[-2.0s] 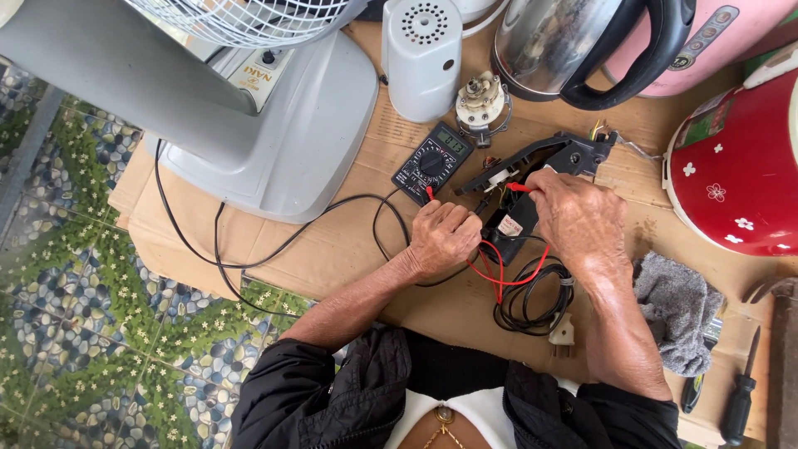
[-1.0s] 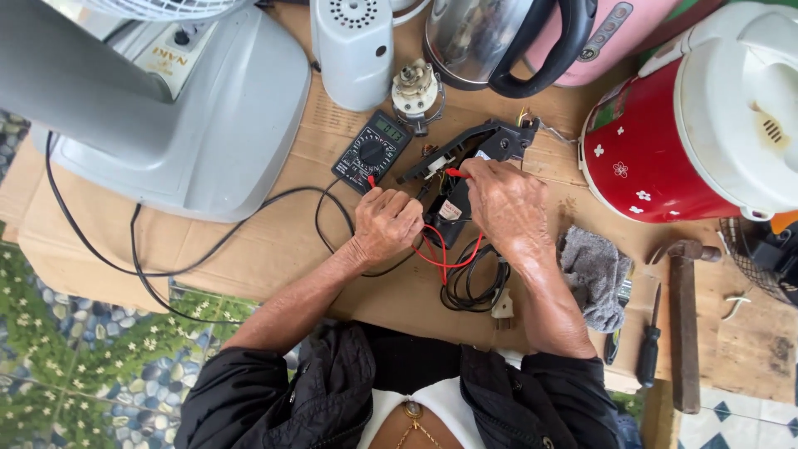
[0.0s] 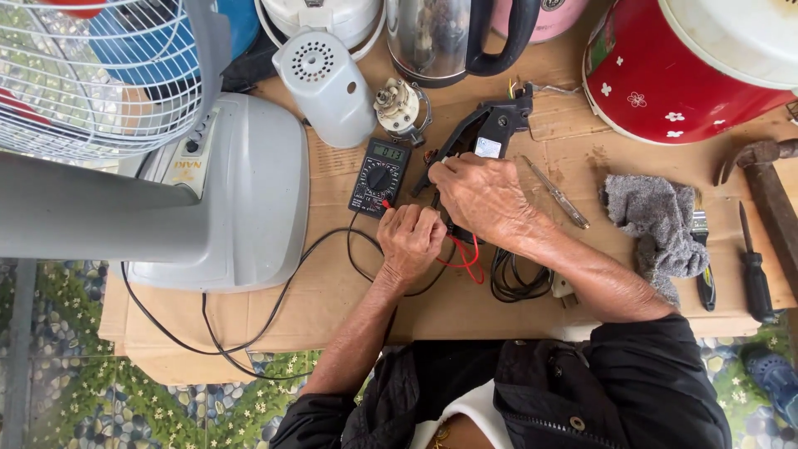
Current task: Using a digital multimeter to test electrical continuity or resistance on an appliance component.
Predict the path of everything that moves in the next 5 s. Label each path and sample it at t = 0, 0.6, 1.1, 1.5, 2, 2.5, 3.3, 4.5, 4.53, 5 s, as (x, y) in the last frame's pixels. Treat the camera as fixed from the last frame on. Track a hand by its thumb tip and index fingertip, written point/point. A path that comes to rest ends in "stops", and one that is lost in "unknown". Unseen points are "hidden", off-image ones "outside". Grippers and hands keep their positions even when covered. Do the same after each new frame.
red multimeter probe: (454, 171) (450, 174) (457, 169) (464, 161) stops
right hand: (440, 187)/(444, 187) (456, 171)/(462, 175) (459, 166)/(456, 163) (472, 152)/(467, 152) (471, 146)/(466, 148) (466, 137)/(463, 139) (463, 141)/(462, 145) stops

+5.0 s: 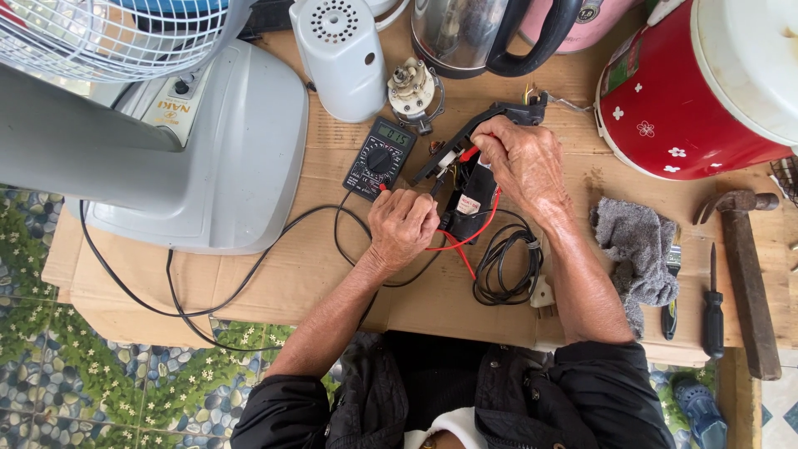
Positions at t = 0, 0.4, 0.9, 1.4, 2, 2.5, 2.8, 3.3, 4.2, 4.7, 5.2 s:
red multimeter probe: (471, 152) (471, 153) (469, 155) (467, 157) (462, 160) stops
right hand: (478, 136)/(476, 142) (480, 136)/(475, 142) (480, 137)/(475, 141) (475, 141)/(471, 145) (466, 147)/(463, 149) (464, 150)/(459, 152) (463, 152)/(458, 153) (463, 152)/(458, 152) (464, 151)/(461, 152) stops

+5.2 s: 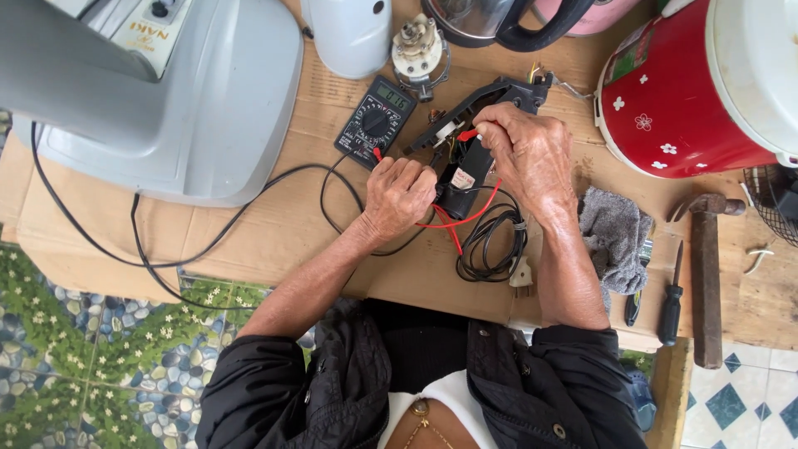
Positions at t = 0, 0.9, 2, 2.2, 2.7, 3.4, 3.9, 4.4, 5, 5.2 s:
red multimeter probe: (470, 135) (457, 159) (462, 148) (474, 127) (483, 130) (485, 119) (478, 133) (480, 123) (477, 127) (481, 130)
right hand: (479, 120)/(475, 127) (463, 143)/(461, 146) (481, 139)/(474, 139) (501, 131)/(485, 127) (510, 128)/(493, 125) (500, 118)/(492, 113) (493, 109)/(482, 113) (501, 107)/(485, 114) stops

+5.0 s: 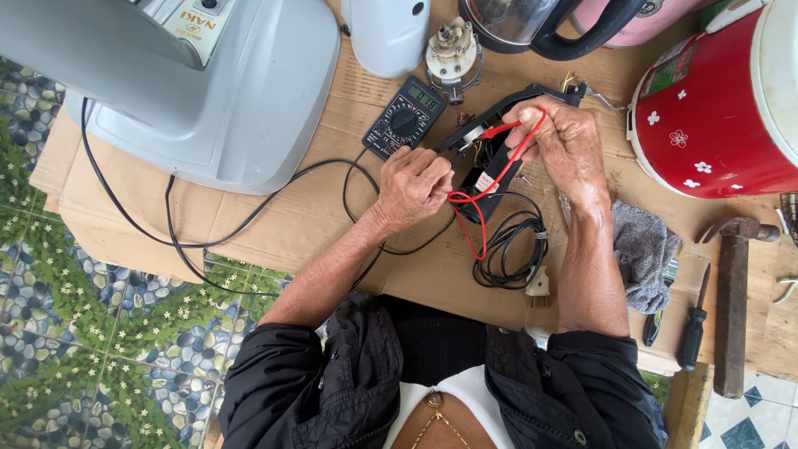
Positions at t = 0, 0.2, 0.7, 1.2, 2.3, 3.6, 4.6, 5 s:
red multimeter probe: (501, 128) (505, 131) (501, 129) (500, 133) (502, 132) (496, 134) (490, 149) (491, 149)
left hand: (450, 169)/(437, 182) (450, 170)/(436, 182) (449, 172)/(437, 184) (455, 195)/(447, 189) (456, 192)/(447, 185) (455, 183)/(444, 185) (454, 194)/(444, 189) (452, 190)/(445, 188)
right hand: (519, 109)/(509, 123) (523, 108)/(512, 122) (518, 109)/(507, 123) (516, 114)/(505, 126) (515, 113)/(505, 125) (510, 111)/(499, 123) (493, 124)/(487, 143) (496, 121)/(489, 141)

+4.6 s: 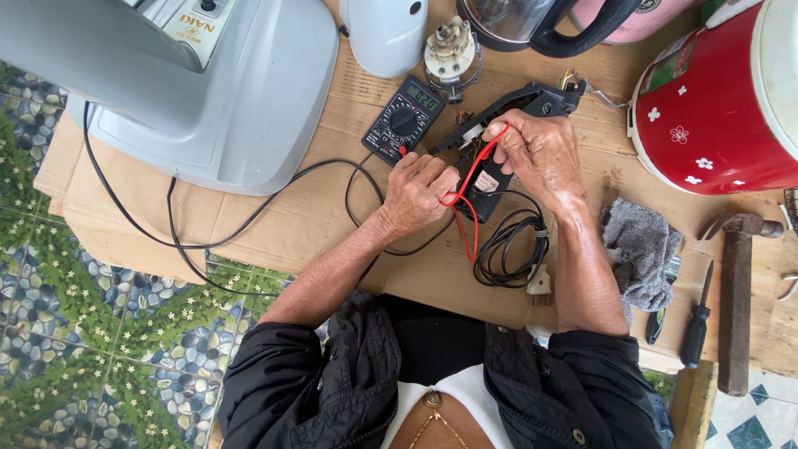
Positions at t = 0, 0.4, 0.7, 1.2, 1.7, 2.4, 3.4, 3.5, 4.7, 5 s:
red multimeter probe: (489, 148) (490, 148) (491, 148) (494, 148) (505, 136) (501, 127) (500, 127) (500, 128) (501, 128) (493, 147)
right hand: (492, 123)/(486, 142) (494, 120)/(488, 140) (496, 120)/(490, 141) (502, 118)/(494, 139) (522, 106)/(509, 123) (518, 101)/(506, 118) (517, 100)/(505, 116) (517, 100)/(505, 116) (516, 105)/(505, 121) (501, 117)/(493, 137)

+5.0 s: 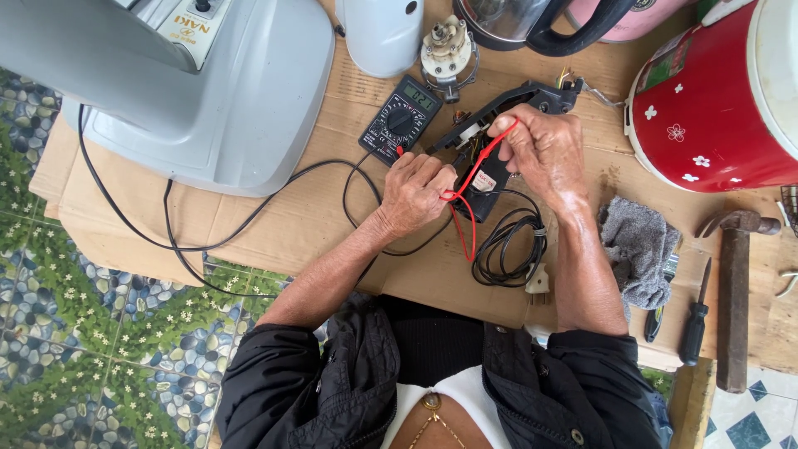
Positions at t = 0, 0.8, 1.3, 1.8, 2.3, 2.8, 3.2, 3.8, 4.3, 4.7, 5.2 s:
red multimeter probe: (490, 147) (491, 149) (491, 150) (506, 128) (491, 129) stops
right hand: (498, 117)/(491, 137) (499, 118)/(492, 140) (496, 116)/(491, 140) (524, 96)/(512, 113) (496, 111)/(498, 116) stops

